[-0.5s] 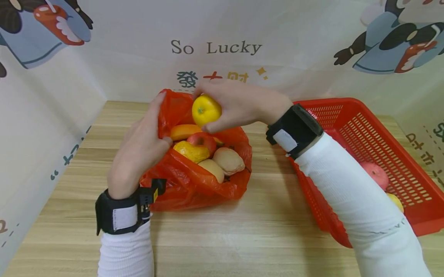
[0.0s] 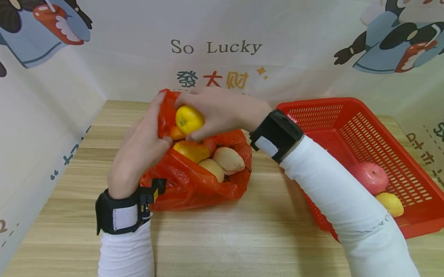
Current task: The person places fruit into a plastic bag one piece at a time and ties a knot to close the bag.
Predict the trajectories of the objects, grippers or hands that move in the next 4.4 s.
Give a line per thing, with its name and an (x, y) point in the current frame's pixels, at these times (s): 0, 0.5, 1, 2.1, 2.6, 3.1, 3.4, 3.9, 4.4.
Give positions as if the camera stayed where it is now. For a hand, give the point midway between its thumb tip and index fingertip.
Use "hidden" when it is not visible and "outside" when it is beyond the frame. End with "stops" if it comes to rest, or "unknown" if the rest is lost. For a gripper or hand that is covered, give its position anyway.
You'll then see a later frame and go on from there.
round yellow fruit: (190, 120) (182, 130) (179, 131) (171, 145) hidden hidden hidden (184, 153) (184, 153)
right hand: (180, 126) (176, 134) (173, 132) (172, 142) (175, 151) (174, 156) (173, 158) (196, 144) (233, 130)

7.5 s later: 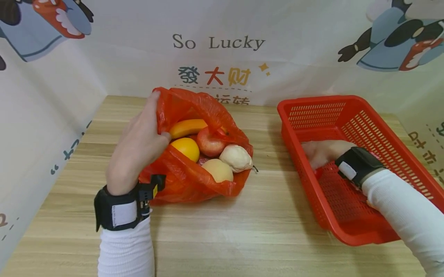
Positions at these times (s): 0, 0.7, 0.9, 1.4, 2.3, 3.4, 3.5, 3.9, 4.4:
red and yellow pear: hidden (327, 136) (327, 129) (306, 108) (237, 106) (187, 135) (186, 137) (182, 134) (180, 131)
right hand: (288, 163) (306, 144) (305, 137) (283, 119) (222, 116) (182, 138) (179, 139) (179, 138) (180, 134)

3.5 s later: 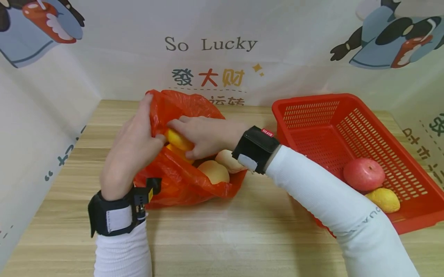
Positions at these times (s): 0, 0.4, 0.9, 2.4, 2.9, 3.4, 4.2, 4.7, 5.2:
right hand: (174, 142) (174, 141) (174, 136) (184, 142) (207, 130) (250, 103) (316, 133) (326, 162) (333, 169)

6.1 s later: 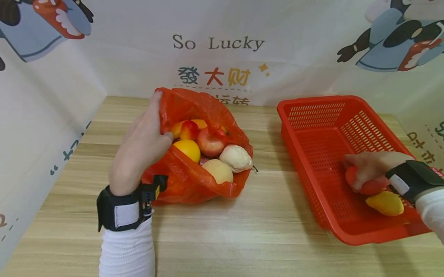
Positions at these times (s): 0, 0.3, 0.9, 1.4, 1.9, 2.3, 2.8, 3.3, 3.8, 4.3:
large pink apple: (366, 177) (365, 169) (349, 140) (330, 124) (301, 114) (260, 113) (228, 125) (210, 139) (204, 146) (196, 148)
right hand: (335, 171) (335, 168) (321, 141) (303, 130) (275, 123) (239, 121) (213, 131) (199, 143) (194, 148) (186, 150)

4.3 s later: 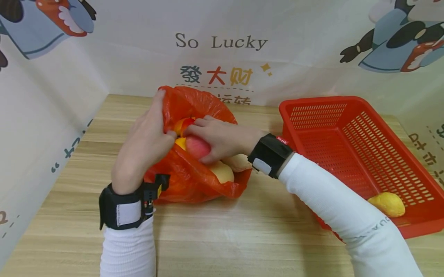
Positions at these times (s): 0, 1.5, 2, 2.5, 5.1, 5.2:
yellow pear: (388, 205) (388, 205) (388, 205) (388, 205) hidden (372, 179)
left hand: (169, 112) (169, 113) (166, 113) (165, 114) (159, 120) (160, 120)
right hand: (188, 149) (181, 150) stops

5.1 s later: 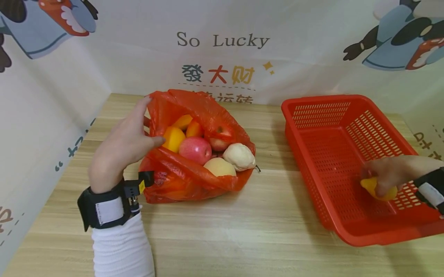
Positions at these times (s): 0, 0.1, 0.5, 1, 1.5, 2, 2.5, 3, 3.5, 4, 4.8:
yellow pear: hidden (376, 179) (366, 156) (373, 132) (350, 109) (303, 101) (266, 110) (242, 123) (220, 139) (216, 146) (217, 148)

